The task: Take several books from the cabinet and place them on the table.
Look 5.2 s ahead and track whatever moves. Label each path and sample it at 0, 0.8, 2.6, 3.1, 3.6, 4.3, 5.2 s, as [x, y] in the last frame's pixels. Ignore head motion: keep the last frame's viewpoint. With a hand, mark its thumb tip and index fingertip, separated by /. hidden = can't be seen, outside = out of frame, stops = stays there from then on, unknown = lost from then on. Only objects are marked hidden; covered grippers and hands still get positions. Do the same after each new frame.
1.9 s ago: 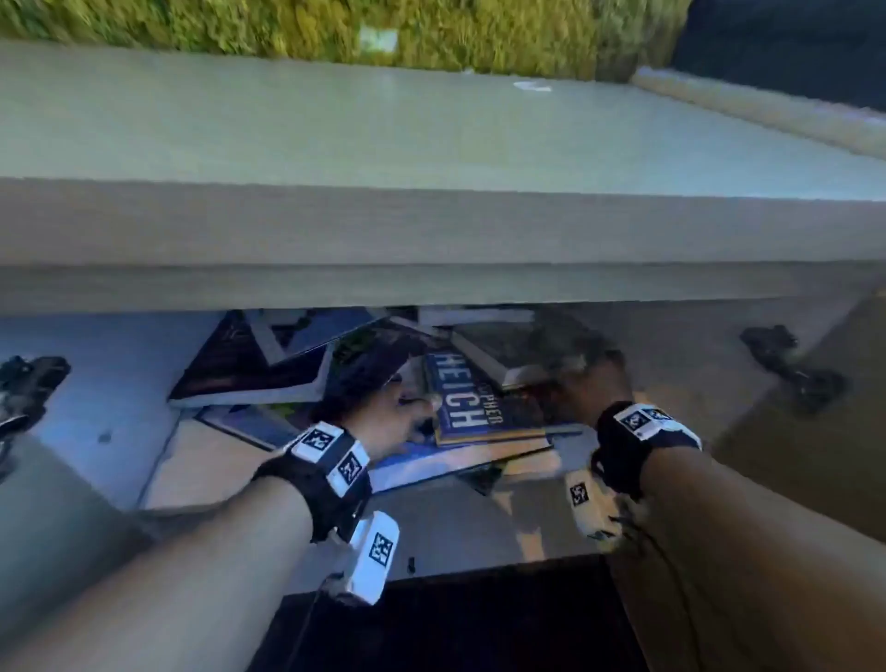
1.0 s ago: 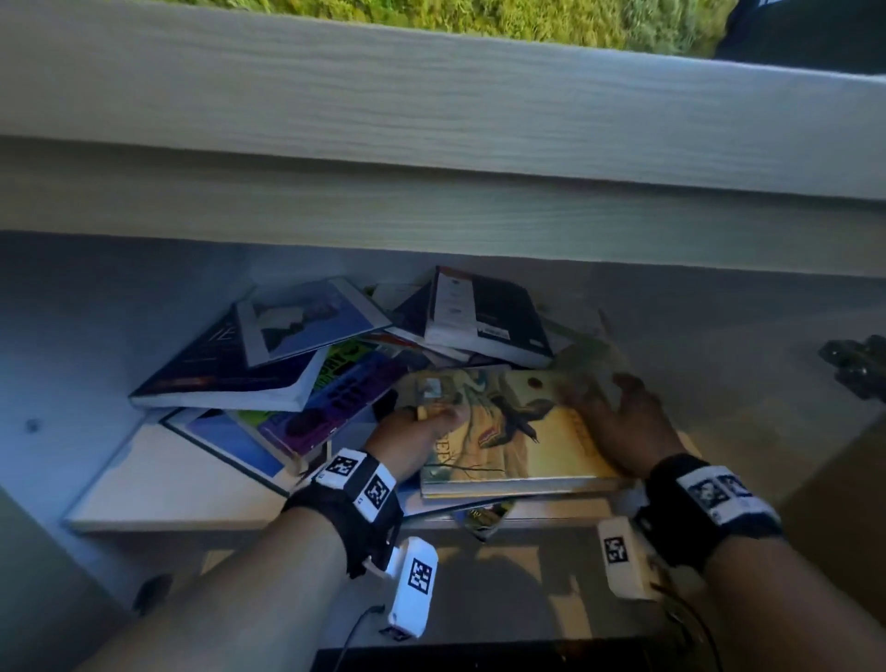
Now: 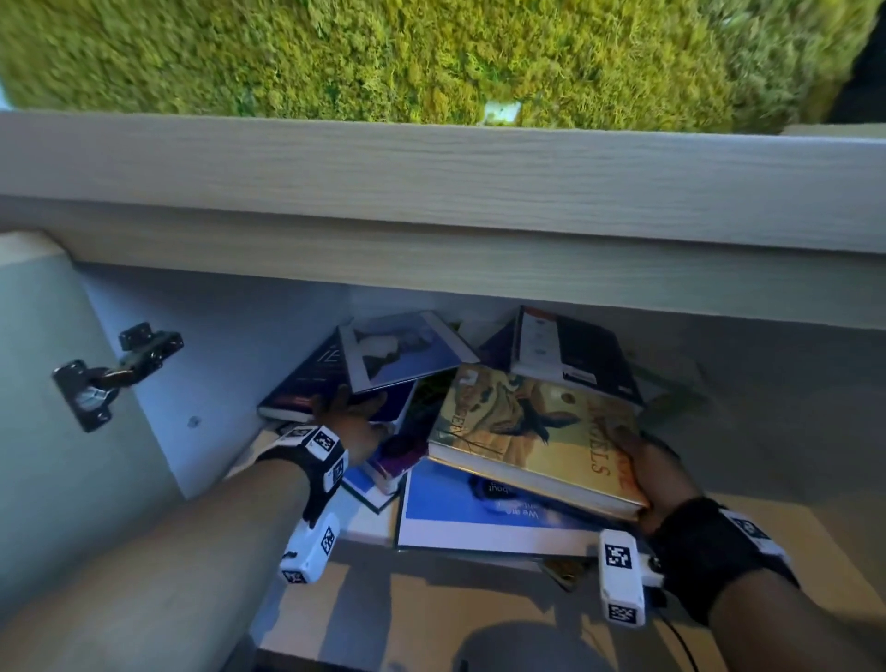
blue Reich hardcover book: [526, 493] hidden hidden hidden hidden outside outside
yellow Strange Angels book: [540, 436] [477, 382] hidden hidden hidden [861, 101] [861, 101]
dark blue textbook with orange label: [321, 385] [443, 477] hidden hidden hidden [773, 96] [773, 96]
thin blue photo book with dark silhouette: [404, 349] [370, 385] hidden hidden hidden [676, 134] [676, 134]
left hand: [382, 419]/[385, 405] [376, 414]/[359, 438] unknown
right hand: [605, 425]/[598, 433] [543, 389]/[528, 412] unknown

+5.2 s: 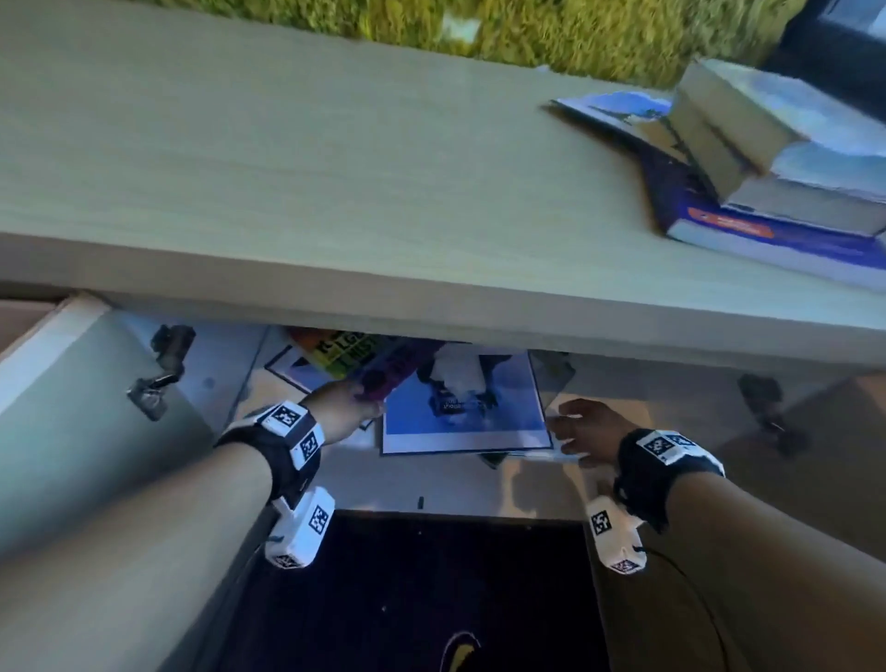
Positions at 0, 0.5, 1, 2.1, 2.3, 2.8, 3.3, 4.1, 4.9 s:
thin blue photo book with white cover text: [464, 402] [464, 407] [510, 407] [381, 394] [377, 419] [375, 432] [337, 438] [358, 545] hidden
rainbow LGBTQ+ history book: [360, 358] [379, 356] [378, 369] [420, 338] [415, 352] [417, 373] [432, 391] [458, 423] [731, 539]
thin blue book with white and dark border: [293, 369] [293, 369] [293, 369] [323, 326] [320, 336] [334, 354] [310, 354] [300, 393] hidden
Bernos magazine: [551, 374] [551, 374] hidden [509, 403] [511, 406] [546, 407] [455, 407] [383, 465] outside
left hand: [394, 411]/[373, 421] [397, 417]/[368, 374] [383, 402]/[367, 418] [352, 393]/[284, 360] [346, 421]/[287, 384] [350, 438]/[274, 409] [299, 408]/[300, 449] [342, 478]/[327, 506] unknown
right hand: [541, 423]/[551, 419] [520, 401]/[536, 412] [583, 402]/[584, 405] [499, 421]/[539, 414] [513, 445]/[534, 423] [566, 446]/[561, 433] [507, 431]/[491, 414] [426, 456]/[449, 479] outside

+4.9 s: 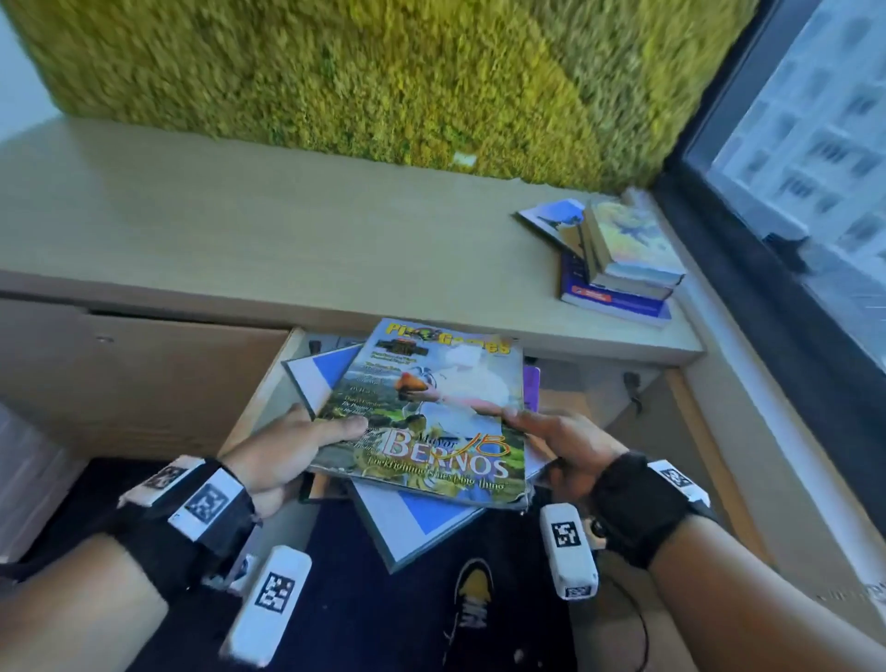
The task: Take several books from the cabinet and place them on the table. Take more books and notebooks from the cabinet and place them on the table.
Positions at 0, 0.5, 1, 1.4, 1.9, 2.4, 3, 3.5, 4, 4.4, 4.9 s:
thin blue photo book with white cover text: [401, 499] [476, 309] [472, 296] [482, 291] stops
rainbow LGBTQ+ history book: [530, 391] [598, 234] [560, 243] [540, 263] [515, 287] stops
thin blue book with white and dark border: [325, 485] [410, 299] [454, 201] [433, 273] stops
Bernos magazine: [432, 409] [509, 242] [495, 247] [500, 277] stops
thick purple Kaplan book: [497, 344] [497, 344] [497, 344] [497, 344] [497, 344] [497, 344] [497, 344] [480, 365] [467, 364] [433, 343] [424, 351]
slim dark blue book: hidden hidden hidden hidden hidden [469, 328] [469, 328] [436, 377] [456, 398] [432, 383] [428, 382]
orange Constitution booklet: hidden hidden hidden hidden hidden [409, 339] [409, 339] [409, 339] [409, 339] [409, 339] [416, 368]
white lined spiral notebook: [488, 352] [488, 352] [488, 352] [488, 352] [488, 352] [483, 354] [476, 392] [467, 412] stops
left hand: [373, 418]/[366, 416] [452, 254]/[450, 244] [460, 257]/[436, 246] [443, 339]/[449, 328] [441, 374]/[436, 367] [480, 362]/[466, 343] [476, 415]/[462, 388] [451, 359]/[439, 371] [462, 360]/[450, 367] [425, 351]/[415, 350] [423, 360]/[413, 361]
right hand: [509, 415]/[480, 413] [575, 252]/[551, 252] [535, 257]/[543, 264] [529, 340]/[524, 337] [522, 390]/[521, 389] [497, 355]/[500, 346] [477, 417]/[473, 396] [496, 353]/[508, 358] [480, 368]/[486, 357] [462, 347]/[467, 344] [445, 363]/[447, 366]

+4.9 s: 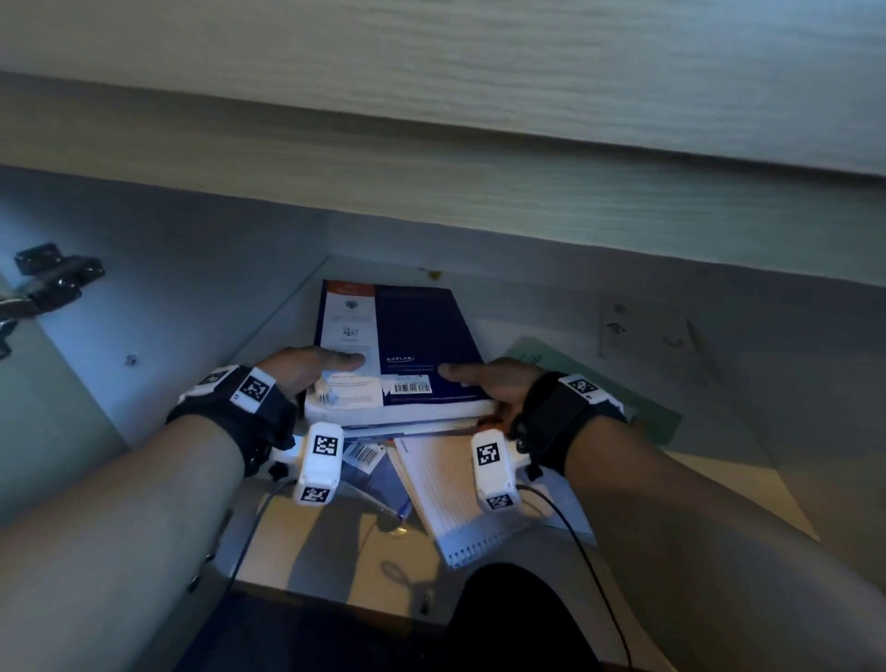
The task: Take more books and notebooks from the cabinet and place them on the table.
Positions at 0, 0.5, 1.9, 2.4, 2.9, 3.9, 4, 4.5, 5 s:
thick purple Kaplan book: [395, 349] [398, 343] hidden outside outside outside stops
slim dark blue book: [408, 427] [408, 430] hidden outside outside outside outside hidden hidden
orange Constitution booklet: [389, 401] [390, 469] outside [704, 25] outside stops
white lined spiral notebook: [457, 499] [457, 499] [457, 499] [457, 499] [457, 499] [457, 499] [517, 462] [460, 446] [425, 412]
gray-blue book with barcode: [371, 474] [371, 474] [371, 474] [371, 474] [371, 474] [371, 474] [410, 395] [384, 423] [378, 400]
green Frida Kahlo book: [595, 388] [595, 388] [595, 388] [595, 388] [595, 388] [595, 388] [570, 380] [557, 414] [560, 401]
red notebook with blue binding: [346, 352] [346, 352] [346, 352] [346, 352] [346, 352] [346, 352] [346, 352] [346, 352] [376, 347]
left hand: [379, 359]/[366, 367] [361, 349]/[368, 373] unknown
right hand: [435, 376]/[444, 387] [447, 344]/[451, 369] unknown

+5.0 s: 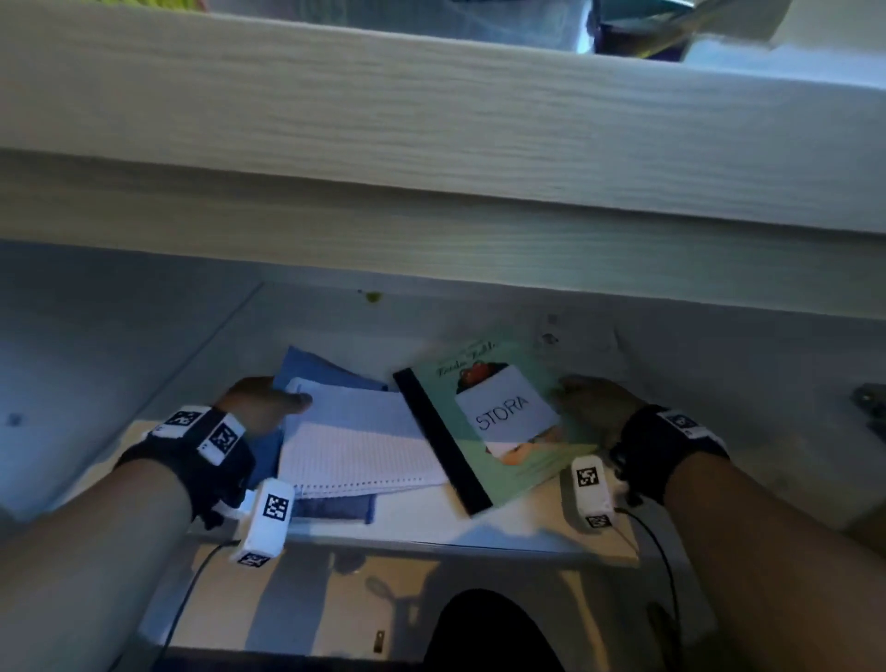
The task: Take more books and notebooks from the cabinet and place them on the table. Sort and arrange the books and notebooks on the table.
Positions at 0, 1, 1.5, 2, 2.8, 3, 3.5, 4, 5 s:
white lined spiral notebook: [360, 441] [328, 467] [328, 484] [341, 475] [399, 435] [442, 406] hidden hidden hidden
gray-blue book with barcode: [318, 430] [307, 460] [299, 481] hidden hidden hidden hidden hidden hidden
green Frida Kahlo book: [496, 416] [412, 440] [413, 486] [359, 546] outside outside hidden outside [133, 206]
small white notebook with cartoon pictures: [581, 346] [568, 362] [400, 429] [339, 447] [265, 401] hidden hidden hidden outside
red notebook with blue binding: [310, 379] [359, 366] [360, 367] [335, 375] [335, 387] [222, 282] hidden outside outside
left hand: [305, 405]/[274, 392] [348, 434]/[290, 390] [313, 373]/[308, 430] [317, 440]/[297, 477] [243, 505]/[248, 528] outside/[26, 505] unknown
right hand: [530, 395]/[536, 394] [538, 402]/[549, 373] [405, 382]/[432, 388] [361, 460]/[409, 460] [348, 539]/[384, 586] [225, 550]/[297, 606] unknown

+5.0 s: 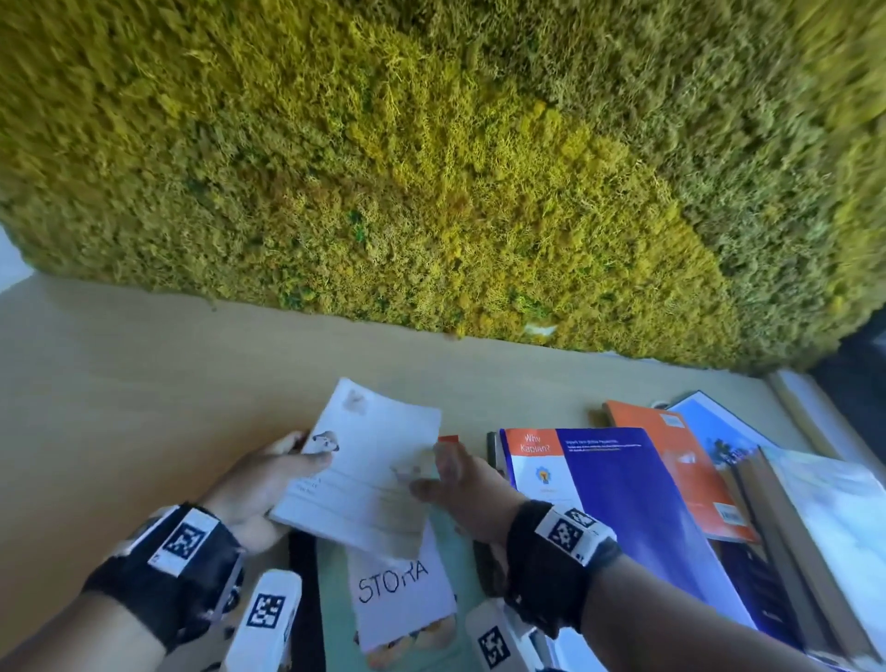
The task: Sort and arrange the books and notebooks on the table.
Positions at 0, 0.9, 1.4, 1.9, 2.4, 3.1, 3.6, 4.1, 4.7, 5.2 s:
orange Constitution booklet: [681, 464] [681, 464] [681, 464] [674, 463] [666, 462] [669, 351] [491, 360] [285, 445] [273, 460] [277, 451]
green Frida Kahlo book: [395, 589] [395, 589] [395, 589] [395, 589] [395, 589] [395, 589] [395, 589] [395, 589] [391, 620] [426, 429]
small white notebook with cartoon pictures: [363, 468] [508, 364] stops
red notebook with blue binding: [448, 443] [417, 459] [430, 371] [470, 346] [479, 365] stops
left hand: [343, 467]/[336, 452] [373, 463]/[372, 450] [401, 303]/[397, 273] [449, 362]/[438, 354] [486, 410]/[462, 376] [662, 385]/[641, 369] [474, 373]/[479, 347] [269, 448]/[252, 413] [302, 587]/[292, 587] [262, 485]/[210, 453]
right hand: [409, 486]/[431, 452] [464, 435]/[463, 438] [474, 387]/[465, 378] [532, 342]/[528, 347] [691, 436]/[705, 427] [674, 345]/[672, 330] [535, 371]/[546, 342] [342, 460]/[350, 437] [415, 506]/[416, 467] [453, 425]/[448, 411]

